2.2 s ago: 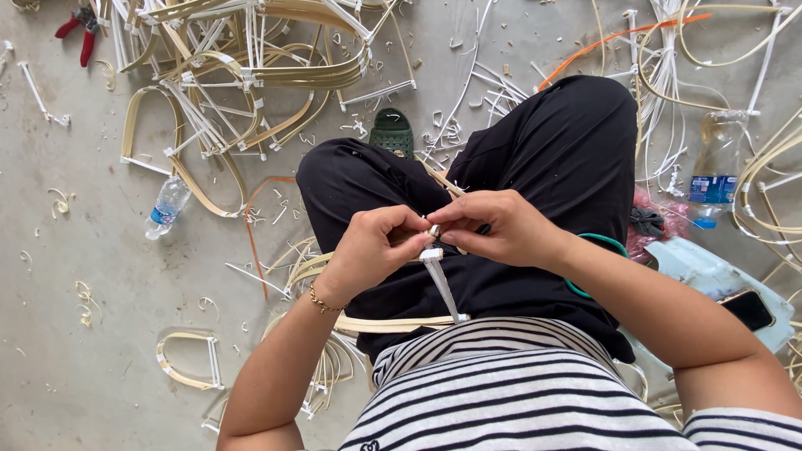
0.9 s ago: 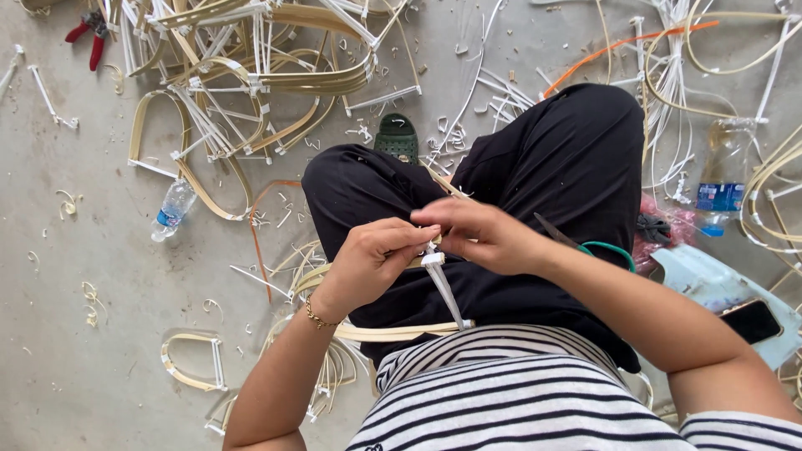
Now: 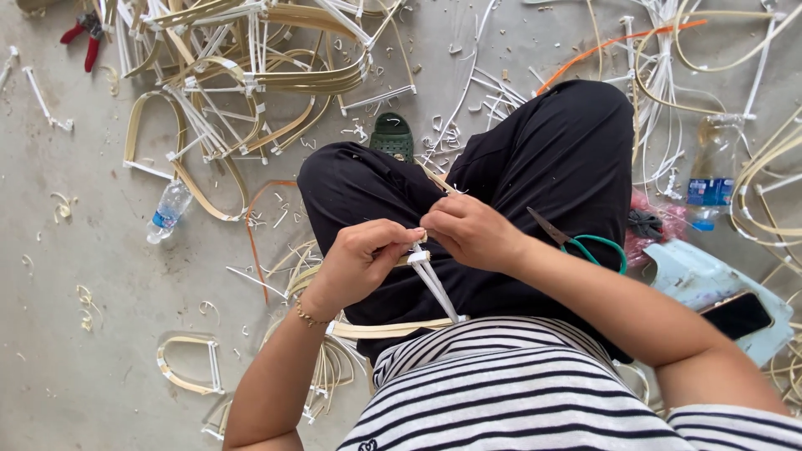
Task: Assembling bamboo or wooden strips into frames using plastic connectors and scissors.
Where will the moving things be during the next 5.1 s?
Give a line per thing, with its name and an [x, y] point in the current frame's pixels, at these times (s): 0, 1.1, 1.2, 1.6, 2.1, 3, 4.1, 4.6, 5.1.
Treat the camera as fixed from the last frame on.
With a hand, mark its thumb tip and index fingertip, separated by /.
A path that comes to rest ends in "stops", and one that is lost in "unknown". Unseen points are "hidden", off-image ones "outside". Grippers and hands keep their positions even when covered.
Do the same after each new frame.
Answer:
green-handled scissors: [576, 247] [501, 195] [497, 193] [550, 199] [559, 239] [566, 256] stops
thick U-shaped bamboo frame with white crossbars: [380, 298] [305, 292] [311, 291] [346, 262] [478, 140] [569, 183] [314, 75] stops
left hand: [409, 243]/[419, 234] [399, 220]/[420, 226] [406, 217]/[425, 226] [403, 177]/[416, 169] [362, 114]/[367, 102] [415, 232]/[407, 197] [322, 241]/[318, 242] [394, 277]/[391, 279] [365, 281]/[354, 281]
right hand: [435, 234]/[429, 225] [477, 210]/[475, 172] [475, 208]/[471, 176] [526, 221]/[528, 183] [536, 229]/[540, 167] [564, 170]/[557, 131] [578, 183]/[562, 169] [499, 198]/[492, 187] [530, 154]/[525, 147]

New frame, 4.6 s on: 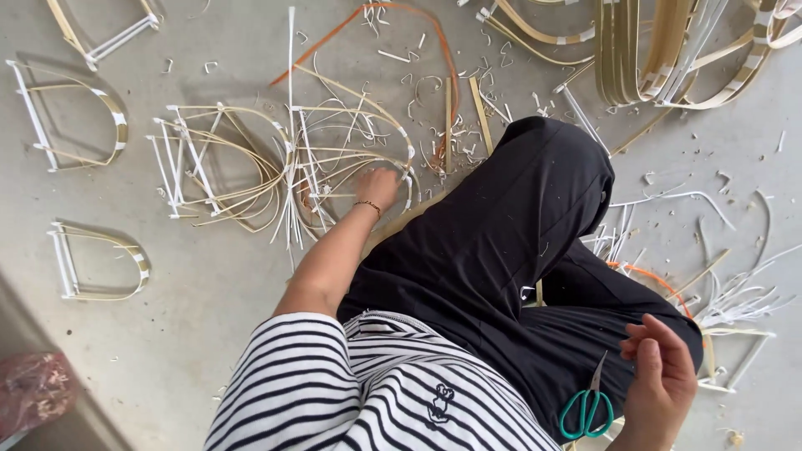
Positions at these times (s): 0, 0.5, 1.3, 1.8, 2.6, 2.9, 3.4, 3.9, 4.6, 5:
thin U-shaped bamboo frame with white crossbars: [226, 157] [226, 157] [195, 128] [130, 99] [150, 69] [564, 195] [567, 244] [565, 306] [532, 222] [527, 216]
white plastic crossbar: hidden hidden hidden hidden [188, 91] [588, 69] [614, 187] [615, 360] outside outside
left hand: [400, 187]/[392, 183] [391, 161]/[382, 145] [226, 127]/[220, 116] [109, 97]/[116, 93] outside/[99, 44] [438, 244]/[412, 219] [540, 151]/[543, 122] [623, 306]/[629, 296] [549, 280]/[548, 268] [499, 339]/[495, 316]
right hand: [651, 340]/[649, 324] [660, 328]/[655, 316] [662, 322]/[659, 311] [667, 345]/[663, 332] [702, 352]/[697, 340] [742, 327]/[628, 267] [622, 300]/[595, 283] [653, 339]/[688, 326] [526, 352]/[539, 325] [515, 354]/[533, 351]

